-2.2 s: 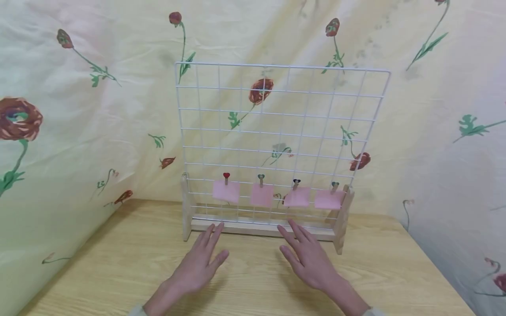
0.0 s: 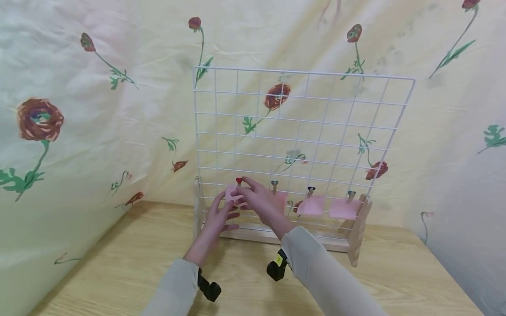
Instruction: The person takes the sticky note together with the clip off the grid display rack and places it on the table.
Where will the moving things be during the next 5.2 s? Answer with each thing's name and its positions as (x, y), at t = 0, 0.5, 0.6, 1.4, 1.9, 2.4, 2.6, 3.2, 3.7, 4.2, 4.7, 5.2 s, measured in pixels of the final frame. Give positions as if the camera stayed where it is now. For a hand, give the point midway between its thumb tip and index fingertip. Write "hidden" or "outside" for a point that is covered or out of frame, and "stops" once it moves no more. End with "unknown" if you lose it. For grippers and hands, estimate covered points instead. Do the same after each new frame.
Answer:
pink sticky note: (232, 194) (233, 196) (233, 196) (234, 196) (235, 197) (234, 199) (233, 200) (232, 209) (234, 220) (228, 231) (219, 243) (210, 256)
wooden clip with red heart: (239, 182) (238, 181) (238, 181) (238, 180) (238, 179) (239, 178) (242, 179) (255, 186) (273, 202) (292, 226) (311, 239) (329, 255)
left hand: (238, 195) (239, 198) (239, 199) (239, 199) (238, 200) (235, 201) (233, 202) (230, 211) (229, 222) (221, 235) (210, 246) (200, 257)
right hand: (247, 183) (245, 180) (245, 180) (245, 178) (245, 178) (248, 175) (250, 176) (261, 184) (279, 202) (298, 225) (318, 238) (336, 254)

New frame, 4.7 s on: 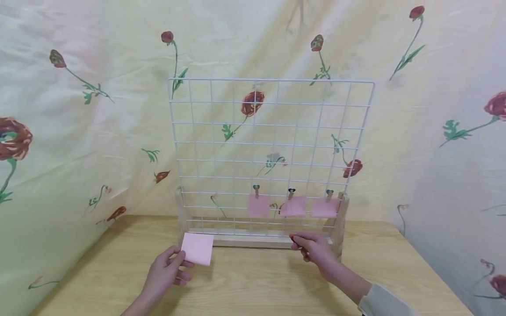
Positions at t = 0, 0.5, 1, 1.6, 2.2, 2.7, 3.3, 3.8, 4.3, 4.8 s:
pink sticky note: (197, 248) (188, 265) (186, 275) (184, 279) (184, 283) (171, 278) stops
wooden clip with red heart: (293, 239) (311, 253) (321, 265) (326, 272) (327, 272) (327, 271) (328, 275) stops
left hand: (194, 254) (184, 266) (183, 274) (179, 280) (179, 274) (188, 267) (219, 248) (233, 240) (247, 228) (252, 213)
right hand: (300, 237) (318, 252) (328, 266) (332, 273) (333, 272) (333, 265) (313, 245) (298, 231) (282, 216) (272, 196)

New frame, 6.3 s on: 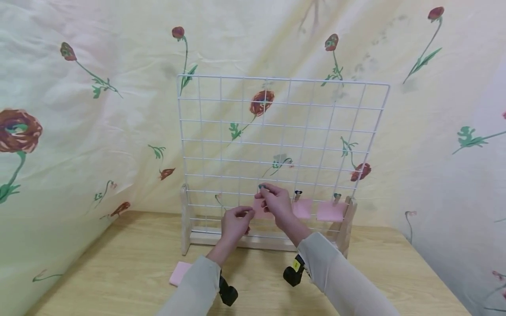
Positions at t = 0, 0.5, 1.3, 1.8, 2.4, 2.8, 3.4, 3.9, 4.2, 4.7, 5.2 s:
pink sticky note: (262, 209) (261, 210) (244, 228) (241, 244) (237, 257) (235, 265) (232, 278) (232, 279) (235, 284) stops
wooden clip with green heart: (262, 188) (264, 185) (271, 198) (288, 222) (300, 245) (306, 260) (307, 272) (306, 275) (307, 280) stops
left hand: (262, 210) (259, 213) (242, 231) (238, 247) (234, 260) (231, 267) (228, 278) (227, 276) (226, 273) (244, 260) (272, 239)
right hand: (269, 187) (270, 185) (277, 198) (295, 222) (307, 246) (312, 261) (314, 273) (314, 273) (315, 269) (313, 245) (315, 211)

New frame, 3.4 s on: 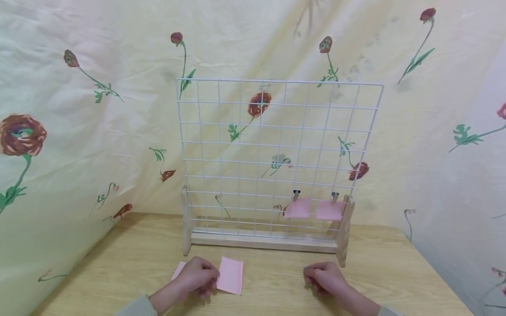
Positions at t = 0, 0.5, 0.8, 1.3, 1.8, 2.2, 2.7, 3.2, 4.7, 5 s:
pink sticky note: (298, 208) (298, 208) (298, 208) (298, 208) (298, 208) (298, 208) (295, 208) (295, 208) (274, 253) (272, 262)
wooden clip with black heart: (296, 194) (296, 194) (296, 194) (296, 194) (296, 194) (296, 194) (296, 193) (297, 193) (318, 229) (325, 244)
left hand: (228, 277) (227, 275) (226, 272) (243, 259) (270, 238) (288, 219) (296, 212) (295, 212) (268, 258) (267, 267)
right hand: (313, 272) (313, 272) (314, 268) (312, 244) (313, 211) (308, 194) (306, 192) (306, 192) (327, 230) (335, 246)

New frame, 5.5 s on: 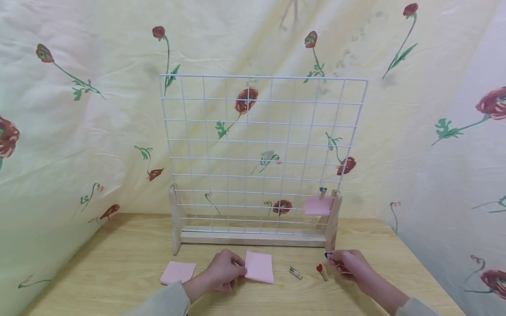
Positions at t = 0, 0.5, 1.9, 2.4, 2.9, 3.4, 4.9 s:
wooden clip with black heart: (328, 257) (331, 267) (326, 273) stops
left hand: (256, 272) (254, 275) (276, 251) (302, 230) (315, 214) (317, 211) (315, 217)
right hand: (336, 258) (339, 268) (337, 242) (341, 212) (334, 190) (330, 189) (335, 186)

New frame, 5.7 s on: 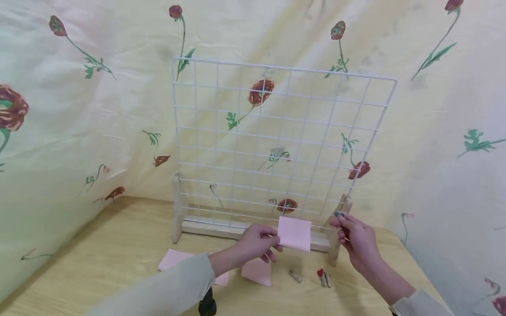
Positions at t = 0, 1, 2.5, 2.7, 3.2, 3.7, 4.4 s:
pink sticky note: (294, 233) (235, 241) (145, 245) (143, 248) (142, 254) stops
wooden clip with green heart: (338, 216) (337, 248) (337, 275) (335, 276) (335, 276) (333, 282) (333, 282)
left hand: (289, 240) (230, 247) (137, 246) (134, 248) (133, 252) (134, 252) (136, 245)
right hand: (346, 213) (341, 249) (344, 276) (344, 278) (344, 279) (344, 275) (344, 272)

